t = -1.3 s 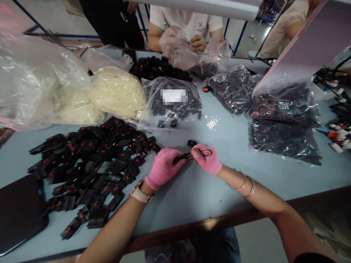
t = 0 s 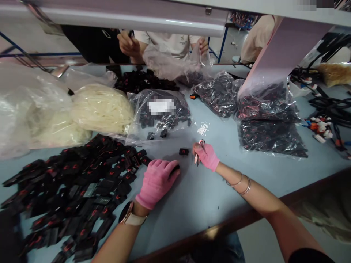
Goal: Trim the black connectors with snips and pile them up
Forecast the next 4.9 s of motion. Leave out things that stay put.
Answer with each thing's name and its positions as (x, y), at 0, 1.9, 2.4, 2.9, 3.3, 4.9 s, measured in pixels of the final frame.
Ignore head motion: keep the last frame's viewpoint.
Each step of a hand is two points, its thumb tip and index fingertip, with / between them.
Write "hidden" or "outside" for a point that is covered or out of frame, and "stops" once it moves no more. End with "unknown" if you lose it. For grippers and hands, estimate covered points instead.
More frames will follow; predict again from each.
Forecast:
pink glove: (208, 156) hidden (194, 177) (190, 182) (189, 179) (176, 177)
pink glove: (157, 182) (143, 187) (137, 184) (133, 181) (145, 188) hidden
left hand: (179, 169)/(176, 166) (159, 169)/(164, 171) (154, 166)/(161, 157) (149, 160)/(150, 165) (162, 165)/(163, 177) unknown

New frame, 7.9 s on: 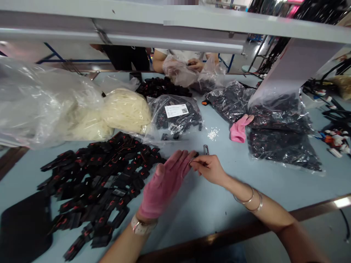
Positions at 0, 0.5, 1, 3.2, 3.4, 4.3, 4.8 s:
pink glove: (166, 183) (170, 186) (172, 186) (260, 122) (263, 126) stops
left hand: (162, 163)/(184, 151) (180, 167)/(195, 157) (191, 176)/(201, 168) (176, 169)/(184, 161) (165, 166)/(173, 158) (162, 162)/(168, 152) (174, 166)/(180, 156)
right hand: (192, 161)/(191, 165) (194, 158)/(191, 158) (193, 158)/(190, 157) (264, 117)/(288, 103) unknown

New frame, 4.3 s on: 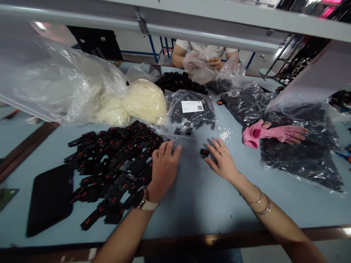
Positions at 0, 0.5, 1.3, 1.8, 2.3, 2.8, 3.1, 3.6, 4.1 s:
black connector: (204, 152) (203, 151) (195, 164) (195, 164) (195, 163) (195, 164) (195, 165) stops
left hand: (174, 155)/(180, 146) (184, 161)/(191, 152) (194, 165)/(195, 162) (194, 165)/(196, 162) (193, 164)/(195, 160) (194, 164)/(194, 165) (195, 165)/(195, 166) (194, 165)/(193, 167) (194, 165)/(192, 168)
right hand: (206, 159)/(206, 144) (207, 156)/(200, 148) (229, 141)/(227, 140) (224, 140)/(223, 140) (224, 140)/(222, 141) (201, 165)/(197, 158) (201, 165)/(196, 158) (202, 166)/(192, 163) (202, 166)/(192, 162)

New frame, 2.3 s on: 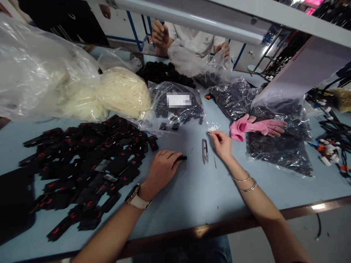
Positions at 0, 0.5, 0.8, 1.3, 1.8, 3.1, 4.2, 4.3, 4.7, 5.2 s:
left hand: (180, 160)/(182, 156) (182, 160)/(182, 161) stops
right hand: (212, 135)/(209, 136) (188, 161)/(184, 154) (188, 160)/(183, 154) (189, 161)/(179, 159) (189, 162)/(178, 159) (210, 139)/(207, 141) (186, 157)/(184, 159) (186, 157)/(184, 159) (190, 159)/(186, 158) (196, 149)/(199, 146)

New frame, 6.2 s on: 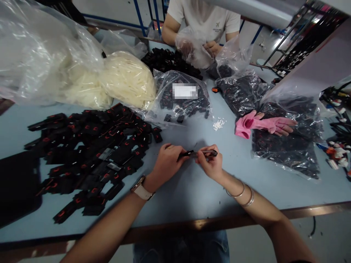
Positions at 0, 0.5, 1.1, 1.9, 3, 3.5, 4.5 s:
right hand: (198, 152)/(203, 153) (197, 153)/(202, 154) (195, 153)/(200, 156) (198, 152)/(203, 155) (196, 154)/(202, 156) (196, 152)/(201, 155) (199, 146)/(206, 147)

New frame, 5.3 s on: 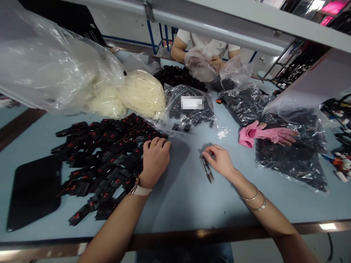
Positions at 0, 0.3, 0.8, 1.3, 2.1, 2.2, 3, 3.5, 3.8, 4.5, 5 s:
handful of black connectors: hidden hidden (179, 126) (196, 142) (201, 135) stops
left hand: (169, 148)/(174, 146) (173, 149)/(178, 147) (179, 153)/(184, 151) (181, 153)/(183, 150) (186, 152)/(186, 146) (186, 153)/(188, 150) (185, 155)/(185, 152) (188, 157)/(187, 155) stops
right hand: (202, 152)/(204, 153) (206, 133)/(201, 125) (174, 128)/(173, 120) (193, 141)/(189, 138) (191, 151)/(191, 148) (193, 153)/(191, 150) (222, 139)/(222, 138) (222, 139)/(220, 140) (223, 138)/(220, 140) (219, 140)/(217, 140) (218, 143)/(217, 143)

